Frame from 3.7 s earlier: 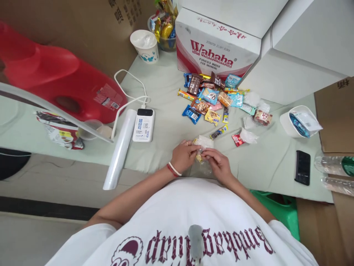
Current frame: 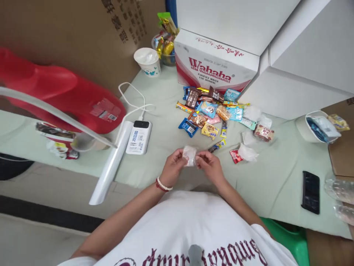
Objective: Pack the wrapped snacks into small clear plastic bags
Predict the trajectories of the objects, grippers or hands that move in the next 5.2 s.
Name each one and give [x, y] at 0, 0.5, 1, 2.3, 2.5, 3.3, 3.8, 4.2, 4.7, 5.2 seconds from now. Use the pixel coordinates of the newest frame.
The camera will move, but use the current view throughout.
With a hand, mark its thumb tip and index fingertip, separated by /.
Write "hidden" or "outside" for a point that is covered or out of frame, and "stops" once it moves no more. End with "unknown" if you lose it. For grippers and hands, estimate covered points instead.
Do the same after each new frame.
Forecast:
clear plastic wrap sheet: [190, 155] [186, 155] [199, 156] [197, 160] [202, 162] [198, 168] [193, 172] [201, 168] [193, 173] [193, 173]
yellow snack packet: [210, 131] [210, 131] [210, 131] [210, 131] [210, 131] [210, 131] [210, 131] [210, 131] [210, 131] [206, 115]
left hand: [190, 156]/[189, 154] [183, 163]/[176, 162] [188, 154]/[187, 156] [168, 139]/[171, 145] [172, 142]/[180, 148] [171, 157]/[168, 157] [174, 175]/[173, 166] [183, 171]/[193, 168] [181, 190]/[191, 164] [184, 186]/[187, 158]
right hand: [196, 158]/[196, 157] [193, 154]/[194, 155] [218, 157]/[211, 155] [226, 174]/[227, 173] [242, 175]/[243, 171] [222, 160]/[223, 163] [224, 166]/[228, 167] [223, 172]/[225, 175] [223, 139]/[222, 133] [207, 126]/[210, 116]

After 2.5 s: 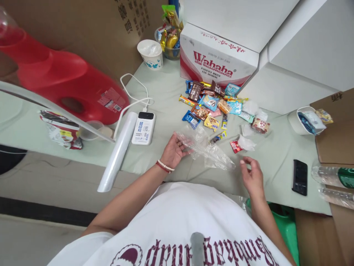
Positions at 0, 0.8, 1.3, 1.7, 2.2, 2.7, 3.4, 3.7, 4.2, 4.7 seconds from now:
clear plastic wrap sheet: [206, 150] [203, 155] [198, 159] [205, 155] [198, 160] [198, 160] [198, 160] [198, 160] [193, 152] [195, 150]
yellow snack packet: [211, 123] [211, 123] [211, 123] [211, 123] [211, 123] [208, 108] [196, 158] [198, 156] stops
brown cookie packet: [200, 112] [200, 112] [200, 112] [200, 112] [200, 112] [198, 111] [189, 155] stops
left hand: [177, 132]/[185, 138] [176, 145]/[173, 146] [180, 162]/[177, 155] [189, 158]/[198, 155] [186, 178]/[194, 153] [188, 174]/[190, 149] [184, 174]/[187, 144] [167, 183]/[185, 175] [175, 149]/[173, 152] [183, 149]/[167, 134]
right hand: [242, 161]/[242, 159] [224, 148]/[224, 151] [226, 153]/[228, 155] [225, 159]/[226, 162] [223, 130]/[223, 125] [208, 118]/[212, 109] [203, 161]/[192, 149] [210, 185]/[204, 163] [213, 150]/[212, 151] [196, 137]/[193, 139]

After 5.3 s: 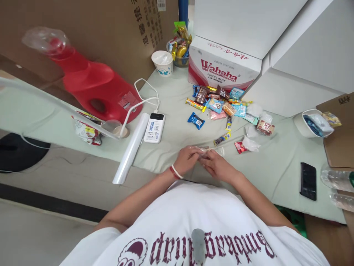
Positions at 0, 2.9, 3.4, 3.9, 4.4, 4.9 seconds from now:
clear plastic wrap sheet: [205, 153] hidden [313, 114] stops
clear plastic bowl: [180, 55] hidden [187, 95] [228, 99] [253, 125] [277, 139]
bunch of yellow and blue wrapped snacks: [180, 44] hidden [187, 85] [216, 96] [214, 104] [214, 104]

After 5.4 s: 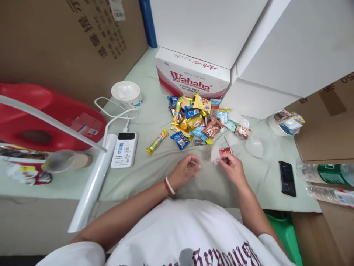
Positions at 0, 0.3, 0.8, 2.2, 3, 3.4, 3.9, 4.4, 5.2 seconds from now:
clear plastic wrap sheet: [216, 154] [199, 154] [203, 159] [203, 163] [199, 169] [201, 181] [198, 190] [186, 190] [191, 189]
folded clear plastic wrap sheet: hidden [187, 153] [177, 154] hidden [181, 168] stops
left hand: [202, 166]/[200, 164] [188, 152]/[185, 156] [185, 154]/[184, 144] [195, 158]/[189, 158] [174, 163]/[171, 165] [191, 170]/[186, 180] [174, 176]/[186, 174] [156, 176]/[155, 163] [166, 169]/[161, 159]
right hand: [217, 159]/[218, 160] [210, 159]/[210, 157] [217, 157]/[217, 155] [219, 165]/[220, 167] [221, 161]/[223, 163] [220, 174]/[220, 172] [210, 194]/[213, 176] [208, 174]/[209, 175] [219, 177]/[219, 180]

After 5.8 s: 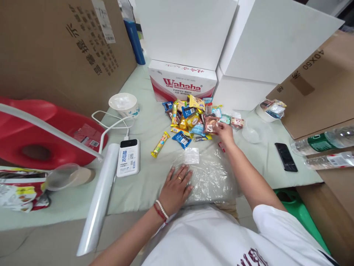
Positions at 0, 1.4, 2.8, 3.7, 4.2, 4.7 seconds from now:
clear plastic wrap sheet: [208, 176] [208, 176] [201, 163] [203, 170] [206, 172] [194, 170]
reddish-brown snack packet: [211, 125] [201, 175] [201, 175] [205, 176] [206, 178] [194, 171]
dark and yellow snack stick: [202, 138] [201, 161] [200, 161] [201, 165] [200, 165] hidden
left hand: [191, 185]/[193, 172] [178, 179]/[182, 167] [180, 164]/[174, 151] [203, 176]/[207, 175] [204, 177]/[209, 174] [189, 171]/[192, 165]
right hand: [212, 123]/[214, 124] [205, 163]/[201, 160] [201, 149]/[201, 140] [207, 184]/[199, 185] [214, 171]/[213, 172] [193, 181]/[195, 167]

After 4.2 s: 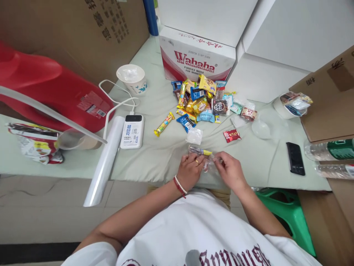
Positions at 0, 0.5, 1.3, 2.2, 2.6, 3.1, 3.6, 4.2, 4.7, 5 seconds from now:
clear plastic wrap sheet: [205, 159] [194, 155] [265, 128] stops
folded clear plastic wrap sheet: [194, 136] [194, 136] [194, 136] [193, 145] [194, 149] [207, 147] [205, 149] [202, 148] [203, 147] [195, 147]
reddish-brown snack packet: [205, 164] [193, 156] [265, 128] stops
left hand: [203, 163]/[208, 161] [189, 155]/[192, 149] [167, 151]/[169, 151] [192, 144]/[190, 146] [191, 151]/[189, 149] [194, 152]/[193, 143] [203, 148]/[200, 152] [186, 139]/[182, 141] [177, 133]/[176, 141] [184, 146]/[182, 148]
right hand: [214, 158]/[212, 160] [191, 165]/[195, 152] [276, 117]/[282, 115] [205, 148]/[207, 147] [199, 151]/[199, 151] [220, 148]/[219, 148] [211, 147]/[212, 143] [226, 143]/[227, 143] [185, 147]/[184, 148] [189, 145]/[190, 146]

